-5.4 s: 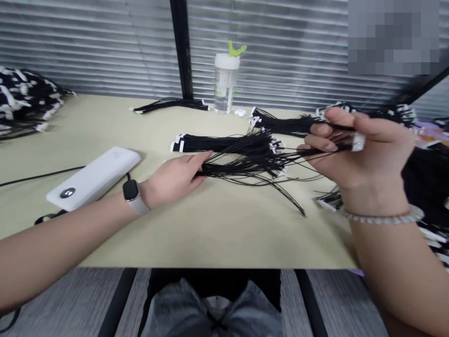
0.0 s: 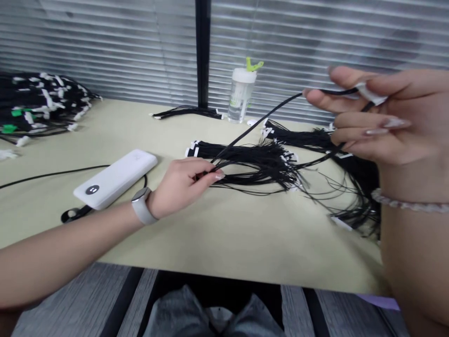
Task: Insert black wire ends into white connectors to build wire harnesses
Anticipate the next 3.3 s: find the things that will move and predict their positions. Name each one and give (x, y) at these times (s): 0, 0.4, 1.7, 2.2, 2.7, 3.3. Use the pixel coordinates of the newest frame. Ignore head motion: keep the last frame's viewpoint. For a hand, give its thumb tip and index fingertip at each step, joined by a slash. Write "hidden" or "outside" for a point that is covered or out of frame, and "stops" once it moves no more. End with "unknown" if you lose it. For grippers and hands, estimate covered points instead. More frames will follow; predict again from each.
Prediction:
black wire harness with white connectors: (246, 154) (237, 148) (241, 168) (246, 167) (249, 171) (236, 212)
left hand: (221, 174)/(213, 183) (196, 146)/(202, 162) (221, 198)/(218, 195) (211, 163)/(209, 165) (212, 177)/(220, 171) (214, 184)/(219, 183)
right hand: (360, 91)/(327, 82) (335, 102)/(312, 96) (388, 73)/(341, 58) unknown

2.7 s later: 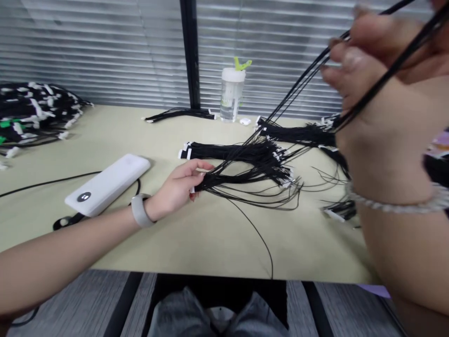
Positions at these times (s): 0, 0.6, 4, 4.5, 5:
black wire harness with white connectors: (239, 168) (226, 210) (163, 90) (214, 158) (169, 105)
left hand: (204, 177)/(213, 171) (205, 184)/(212, 182) (112, 29)/(123, 71) (190, 116)/(180, 133) (94, 8)/(115, 77)
right hand: (341, 50)/outside (239, 256)/(210, 171) (281, 135)/(271, 155) (293, 118)/(281, 138) (258, 179)/(248, 175)

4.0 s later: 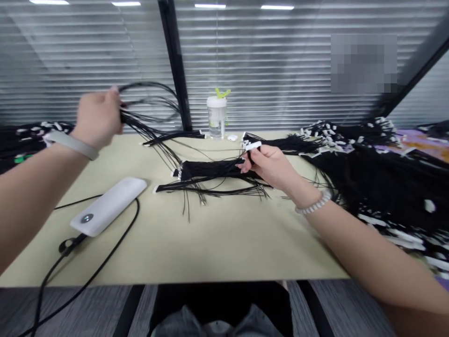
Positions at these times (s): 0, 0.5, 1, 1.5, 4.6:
black wire harness with white connectors: (154, 126) (201, 174) (161, 134) (154, 111) (224, 210)
left hand: (117, 88)/(124, 113) (179, 142)/(172, 156) (105, 79)/(118, 119) unknown
right hand: (249, 151)/(247, 167) (261, 137)/(256, 153) (235, 189)/(230, 186) (214, 238)/(226, 231) (214, 187)/(204, 191)

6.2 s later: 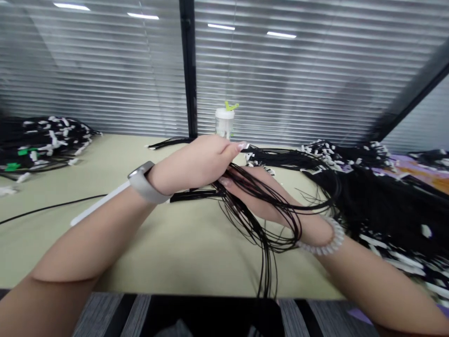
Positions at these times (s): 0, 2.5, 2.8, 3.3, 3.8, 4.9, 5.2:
black wire harness with white connectors: (260, 206) (289, 239) (244, 244) (245, 253) (237, 250) (239, 239) (235, 240)
left hand: (244, 144)/(223, 165) (234, 156)/(232, 189) (197, 199)/(201, 219) (204, 212)/(210, 230) (199, 210)/(200, 231) (202, 201)/(200, 224) (202, 203)/(200, 224)

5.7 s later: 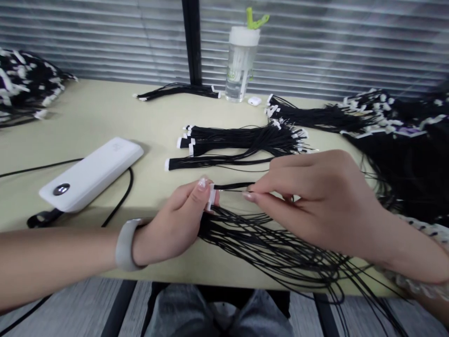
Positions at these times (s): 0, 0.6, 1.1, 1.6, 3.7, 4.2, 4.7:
black wire harness with white connectors: (263, 242) (264, 244) (264, 246) (263, 227) (267, 235) (267, 244) (267, 247)
left hand: (214, 177)/(208, 210) (214, 181)/(212, 211) (218, 183)/(214, 212) (207, 170)/(209, 194) (211, 178)/(209, 207) (213, 182)/(212, 209) (216, 183)/(210, 213)
right hand: (258, 193)/(259, 204) (250, 196)/(257, 206) (241, 194)/(255, 205) (269, 244)/(299, 228) unknown

